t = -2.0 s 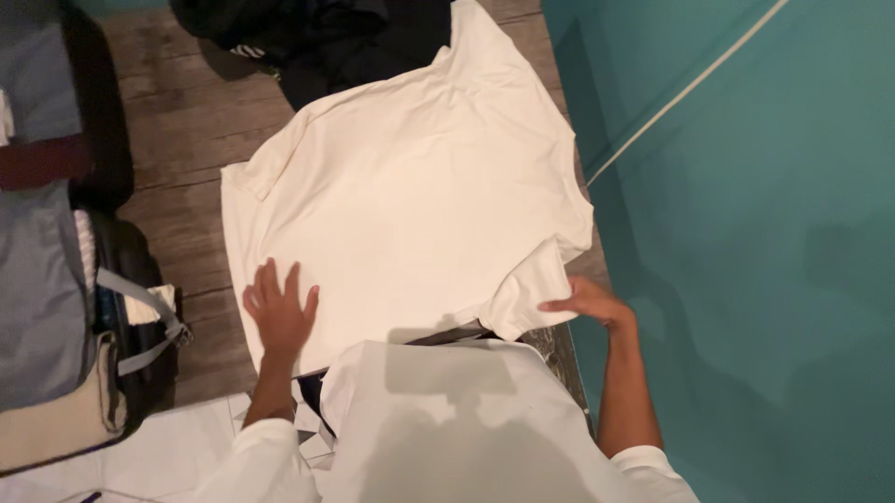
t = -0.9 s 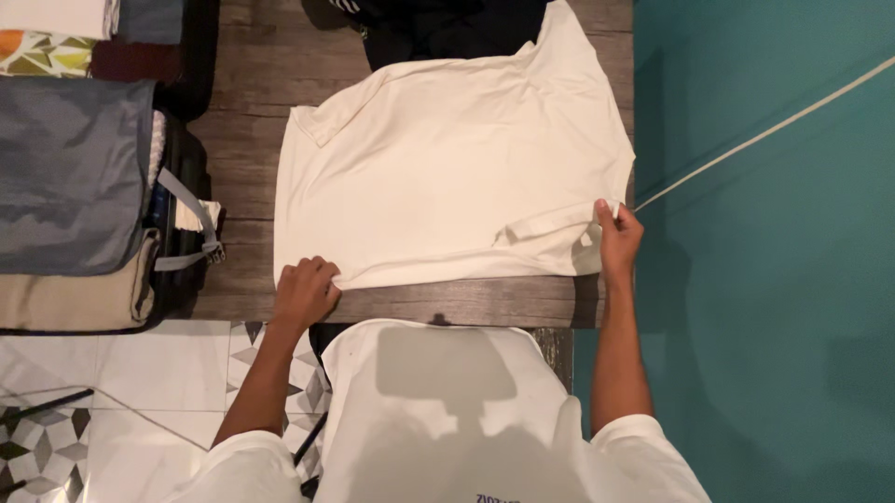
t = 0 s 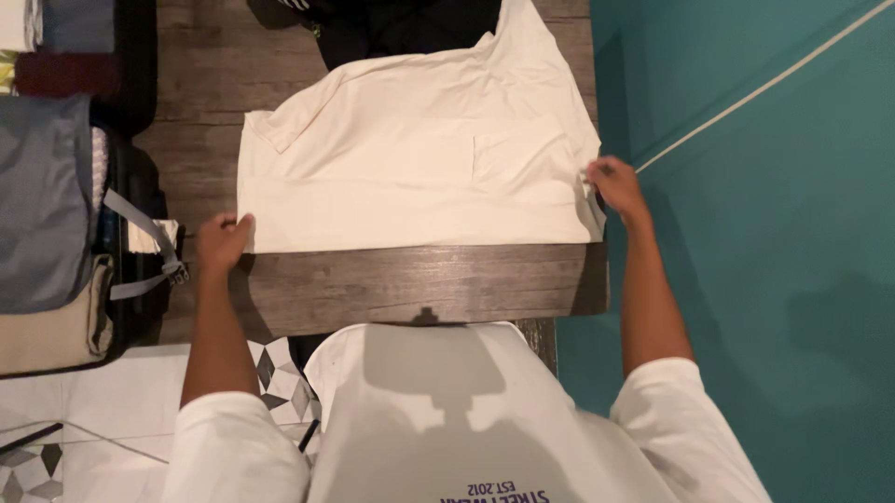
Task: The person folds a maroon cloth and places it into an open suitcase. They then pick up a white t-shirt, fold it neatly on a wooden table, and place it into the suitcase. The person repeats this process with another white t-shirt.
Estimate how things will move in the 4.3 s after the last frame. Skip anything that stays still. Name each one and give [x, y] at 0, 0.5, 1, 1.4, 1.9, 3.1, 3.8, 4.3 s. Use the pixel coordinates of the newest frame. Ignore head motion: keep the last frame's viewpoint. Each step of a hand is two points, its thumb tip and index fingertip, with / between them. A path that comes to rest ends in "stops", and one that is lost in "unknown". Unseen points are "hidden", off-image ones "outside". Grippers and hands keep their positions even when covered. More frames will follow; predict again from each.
white t-shirt: [422, 154] [427, 158] [430, 157] [429, 155] [427, 170] [426, 181] stops
left hand: [253, 216]/[240, 217] [254, 230]/[246, 241] [260, 236]/[253, 246] [248, 239]/[246, 253] [259, 258]/[241, 263] [277, 247]/[256, 226] [299, 221]/[278, 200] [307, 261]/[278, 234]
right hand: [589, 165]/[588, 164] [592, 229]/[597, 235] [597, 232]/[598, 239] [612, 229]/[611, 234] [636, 243]/[637, 238] [467, 262]/[469, 239] [421, 281]/[414, 253] [439, 278]/[432, 247]

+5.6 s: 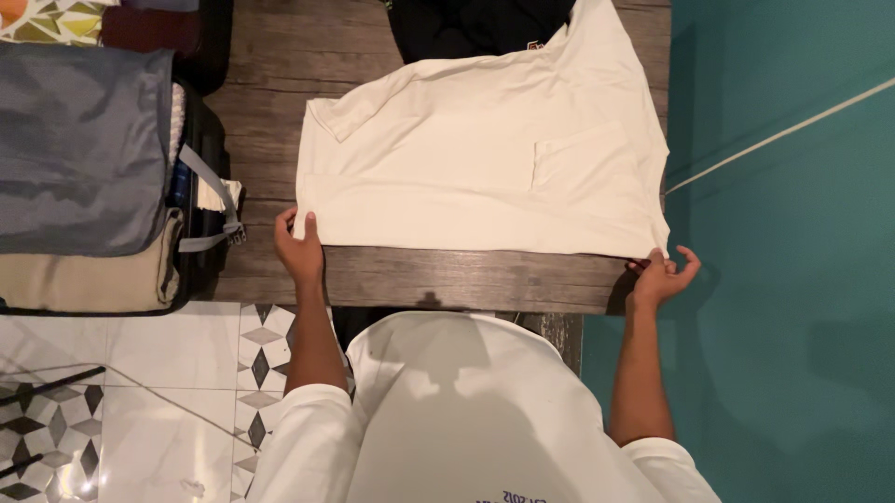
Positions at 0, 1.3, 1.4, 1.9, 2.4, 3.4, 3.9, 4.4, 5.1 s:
white t-shirt: [482, 156] [471, 166] [471, 166] [475, 167] [477, 160] [471, 174] [471, 174] [474, 180] [465, 188]
left hand: [310, 214]/[298, 209] [539, 220]/[536, 187] [540, 198]/[530, 164] [556, 180]/[559, 172] [551, 237]/[551, 225] [427, 211]/[413, 178] [370, 165]/[342, 144] [317, 101]/[313, 106] [318, 125]/[316, 118]
right hand: [655, 251]/[677, 246] [569, 234]/[593, 208] [568, 234]/[593, 208] [571, 234]/[596, 210] [615, 230]/[635, 220] [548, 234]/[574, 202] [561, 229]/[571, 204] [561, 225]/[572, 201] [583, 89]/[582, 88]

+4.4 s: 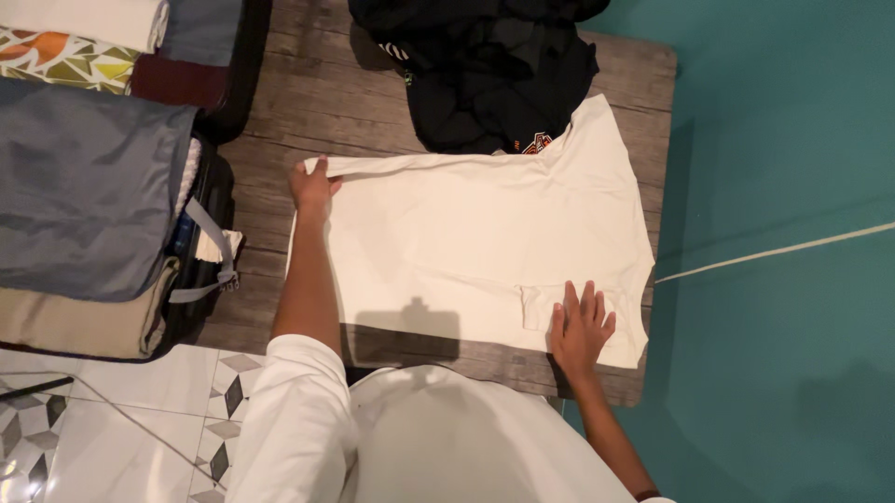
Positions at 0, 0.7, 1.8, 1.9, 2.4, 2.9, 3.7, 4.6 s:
white t-shirt: [473, 249] [464, 255] [471, 259] [471, 262] [474, 286] [469, 290] [470, 291] [482, 295]
left hand: [325, 159]/[321, 162] [323, 186]/[322, 178] [312, 206]/[316, 196] [325, 212]/[328, 200] [326, 236]/[333, 226] [312, 248]/[310, 233] [442, 278]/[438, 264] [559, 313]/[558, 301]
right hand: [557, 308]/[569, 284] [587, 172]/[586, 170] [614, 245]/[615, 237] [604, 262]/[606, 254] [626, 292]/[623, 284] [605, 309]/[605, 300] [592, 323]/[598, 311] [619, 331]/[629, 321]

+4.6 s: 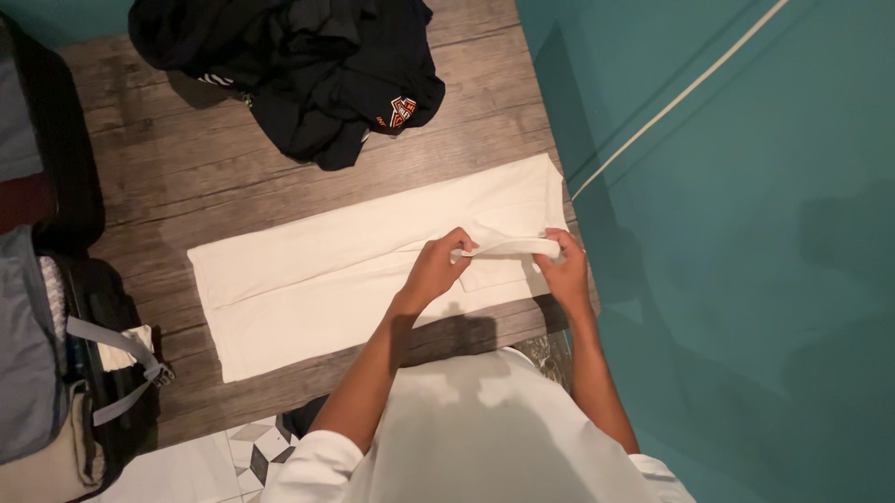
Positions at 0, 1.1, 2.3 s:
left hand: [470, 257]/[465, 246] [475, 259]/[470, 224] [368, 268]/[352, 239]
right hand: [535, 252]/[539, 239] [483, 221]/[487, 192] [478, 233]/[482, 203]

